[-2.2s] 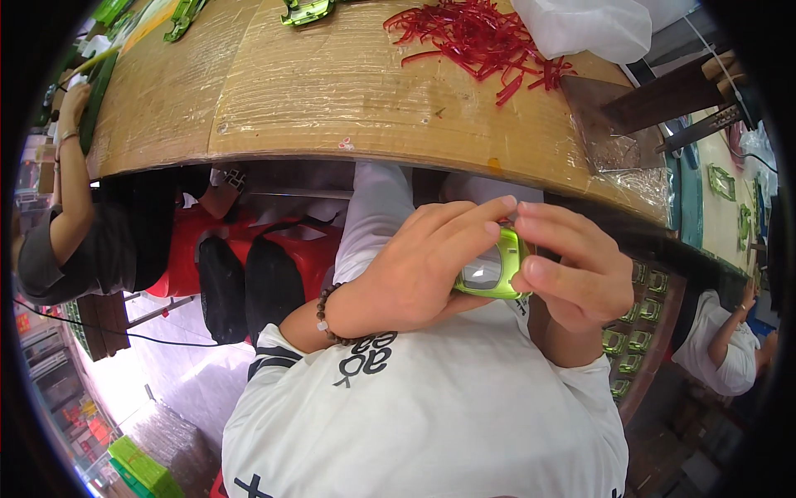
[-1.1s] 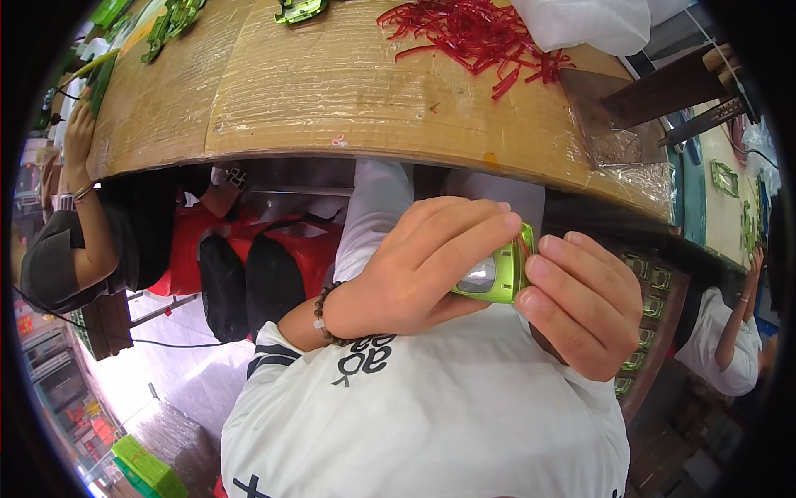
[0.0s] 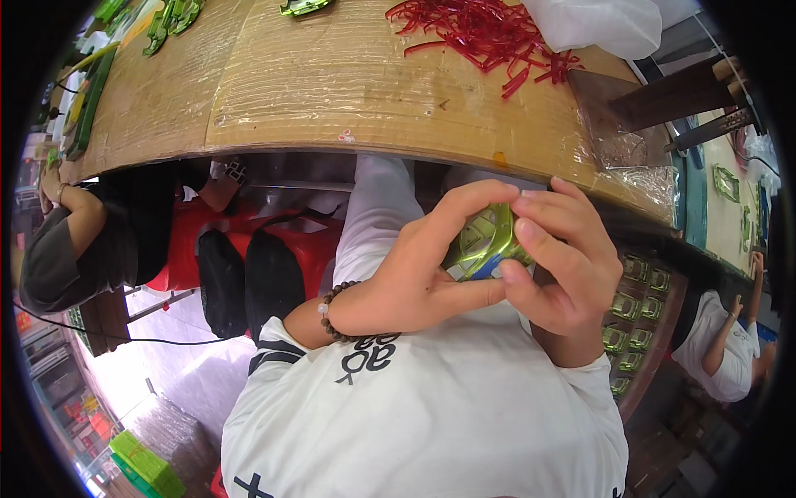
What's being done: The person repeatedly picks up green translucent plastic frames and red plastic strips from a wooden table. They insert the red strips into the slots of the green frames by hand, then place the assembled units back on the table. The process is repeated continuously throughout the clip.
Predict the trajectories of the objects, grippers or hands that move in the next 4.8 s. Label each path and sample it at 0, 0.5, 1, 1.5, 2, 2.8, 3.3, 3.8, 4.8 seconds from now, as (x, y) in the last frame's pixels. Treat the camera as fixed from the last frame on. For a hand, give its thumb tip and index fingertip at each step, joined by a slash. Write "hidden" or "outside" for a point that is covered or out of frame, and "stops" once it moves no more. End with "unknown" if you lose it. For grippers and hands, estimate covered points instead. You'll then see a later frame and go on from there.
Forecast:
green toy car shell: (485, 244) (481, 239) (486, 247) (505, 225) (496, 249) (494, 299) (482, 291) (455, 305) (471, 298)
red plastic strip: (516, 225) (508, 211) (513, 229) (515, 207) (537, 252) (519, 268) (531, 261) (498, 288) (509, 284)
left hand: (506, 284)/(505, 187) (496, 270)/(491, 185) (498, 279)/(514, 198) (517, 296)/(518, 197) (496, 287)/(500, 197) (484, 340)/(509, 239) (463, 349)/(512, 229) (416, 354)/(514, 250) (426, 328)/(507, 249)
right hand: (503, 259)/(519, 228) (501, 258)/(516, 228) (501, 287)/(521, 244) (465, 330)/(572, 189) (514, 285)/(538, 216) (533, 288)/(532, 261) (546, 264)/(542, 236) (528, 301)/(523, 283) (523, 313)/(520, 269)

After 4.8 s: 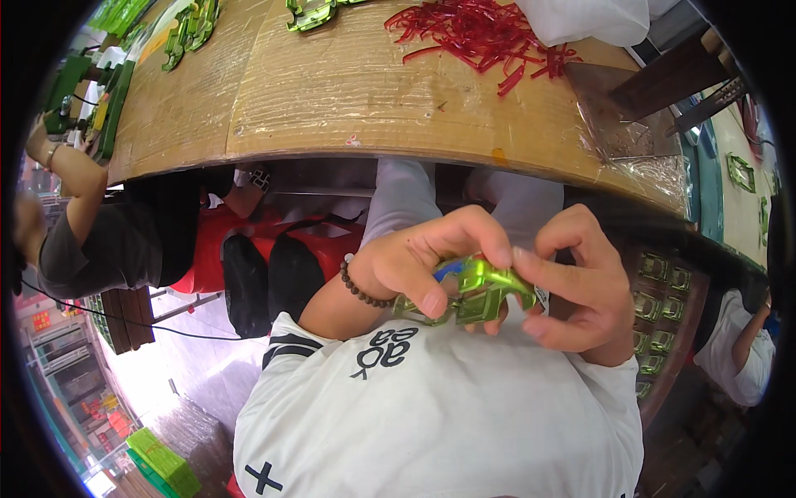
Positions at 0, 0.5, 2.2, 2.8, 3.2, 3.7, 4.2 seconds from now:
green toy car shell: (470, 290) (489, 298) (602, 224) (653, 206) (689, 190) (701, 184) (703, 185)
left hand: (425, 318)/(505, 241) (445, 350)/(492, 312) (554, 130)/(595, 161) (615, 133)/(604, 118) (620, 181)/(630, 131) (580, 181)/(647, 150) (578, 185)/(648, 152)
right hand: (527, 307)/(516, 260) (510, 298)/(529, 248) (554, 318)/(643, 261) (627, 289)/(678, 210) (701, 251)/(695, 183) (718, 264)/(707, 185) (721, 260)/(712, 184)

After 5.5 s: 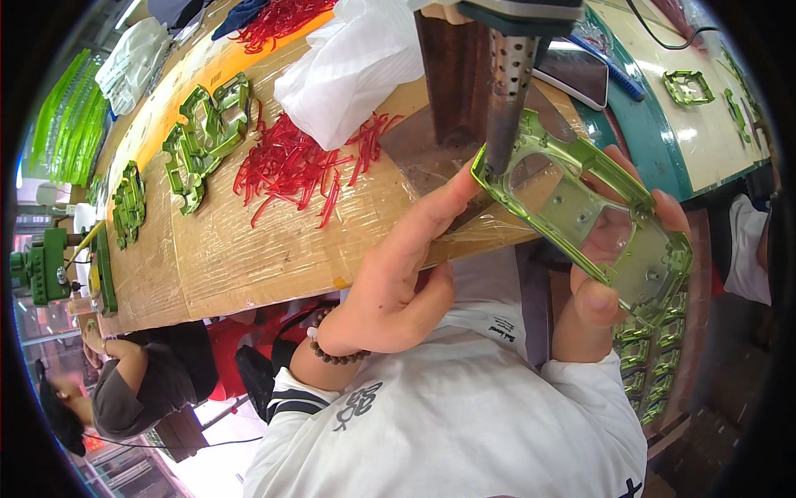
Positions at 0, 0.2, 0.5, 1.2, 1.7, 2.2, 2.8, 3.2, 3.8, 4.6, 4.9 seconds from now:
green toy car shell: (582, 214) (585, 217) (630, 224) (679, 81) (701, 98) stops
green toy car shell: hidden hidden hidden hidden (139, 190) (167, 167) (169, 211) (126, 248) (347, 334) (338, 342) (340, 341)
red plastic strip: hidden hidden hidden hidden hidden hidden (353, 215) (342, 204) (340, 301) (366, 330) (365, 326)
left hand: (432, 273)/(473, 176) (436, 275)/(476, 174) (421, 294)/(439, 191) (255, 317)/(229, 272) (125, 196)/(108, 205) (170, 180)/(153, 166) (163, 219)/(149, 202) (132, 252)/(123, 240) (367, 348)/(325, 306) (368, 342)/(337, 307) (367, 344)/(341, 313)
right hand: (591, 322)/(664, 178) (591, 325)/(666, 185) (621, 270)/(685, 213) (666, 97)/(685, 101) (727, 146)/(733, 146) (385, 250)/(367, 234) (377, 223)/(362, 207) (365, 197)/(339, 182) (359, 307)/(336, 300) (371, 347)/(355, 326) (365, 358)/(361, 335)

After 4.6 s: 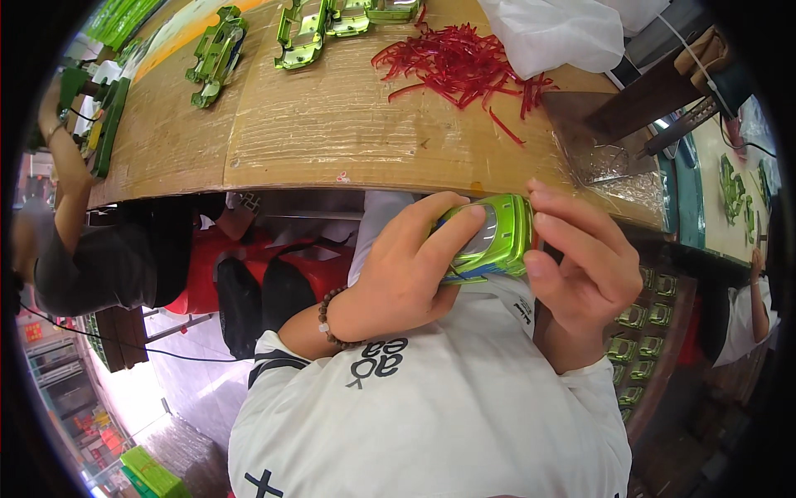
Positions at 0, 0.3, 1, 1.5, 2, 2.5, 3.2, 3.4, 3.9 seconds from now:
green toy car shell: (485, 239) (479, 240) (492, 252) (490, 260) (495, 276) (507, 279) (631, 233) (648, 217) (661, 217)
red plastic strip: (532, 229) (522, 229) hidden hidden (519, 252) hidden hidden hidden hidden
left hand: (449, 268)/(477, 209) (447, 270)/(476, 216) (462, 277)/(493, 226) (465, 283)/(500, 228) (468, 307)/(505, 247) (488, 293)/(511, 206) (591, 163)/(592, 157) (592, 165)/(584, 148) (617, 191)/(599, 157)
right hand: (518, 253)/(534, 220) (495, 267)/(522, 235) (489, 276)/(528, 239) (490, 277)/(525, 242) (490, 274)/(532, 234) (483, 365)/(587, 239) (674, 253)/(612, 173) (687, 240)/(617, 151) (692, 216)/(635, 142)

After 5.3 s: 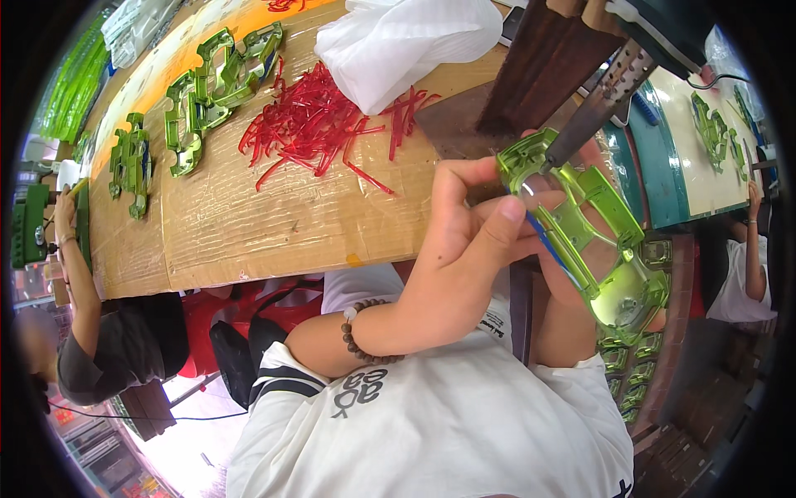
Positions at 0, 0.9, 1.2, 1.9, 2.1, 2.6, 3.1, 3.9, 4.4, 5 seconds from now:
green toy car shell: (582, 232) (592, 258) (591, 255) (593, 252) (574, 260) (546, 280) (672, 133) (690, 119) stops
green toy car shell: (185, 124) (185, 124) (185, 124) (185, 124) (185, 124) (185, 124) (185, 124) (193, 119) (183, 142) (215, 316)
right hand: (606, 187)/(560, 136) (644, 351)/(627, 136) (655, 306)/(614, 135) (642, 225)/(583, 140) (623, 246)/(570, 179) (507, 333)/(558, 288) (669, 160)/(683, 138) (352, 273)/(341, 268) (281, 179)/(282, 169) (292, 128)/(289, 123)

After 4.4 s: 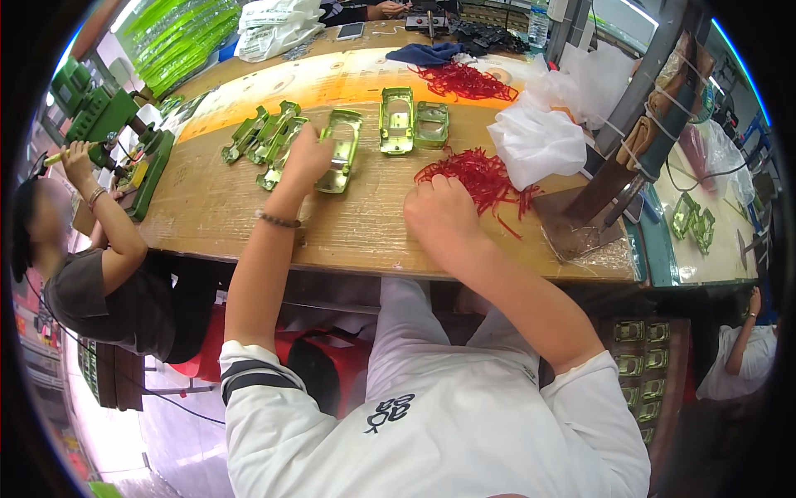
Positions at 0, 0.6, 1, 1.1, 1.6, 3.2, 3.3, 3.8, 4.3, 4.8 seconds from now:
green toy car shell: (338, 151) (361, 286) (408, 282) (414, 275) (430, 273) (487, 305) (487, 305) (478, 301) (479, 308) (514, 303)
red plastic strip: hidden hidden (489, 212) (482, 205) (466, 267) (510, 293) (510, 293) (500, 295) (505, 279) hidden
left hand: (330, 138)/(323, 135) (356, 289)/(365, 237) (408, 295)/(400, 244) (416, 285)/(410, 235) (429, 276)/(446, 237) (462, 320)/(472, 275) (463, 319)/(472, 275) (470, 315)/(476, 273) (485, 327)/(487, 282) (511, 321)/(511, 282)
right hand: (423, 213)/(424, 207) (450, 181)/(445, 177) (479, 187)/(472, 163) (483, 205)/(476, 182) (481, 265)/(471, 246) (489, 320)/(510, 282) (490, 321)/(512, 281) (474, 315)/(501, 277) (496, 309)/(510, 282) (530, 297)/(533, 288)

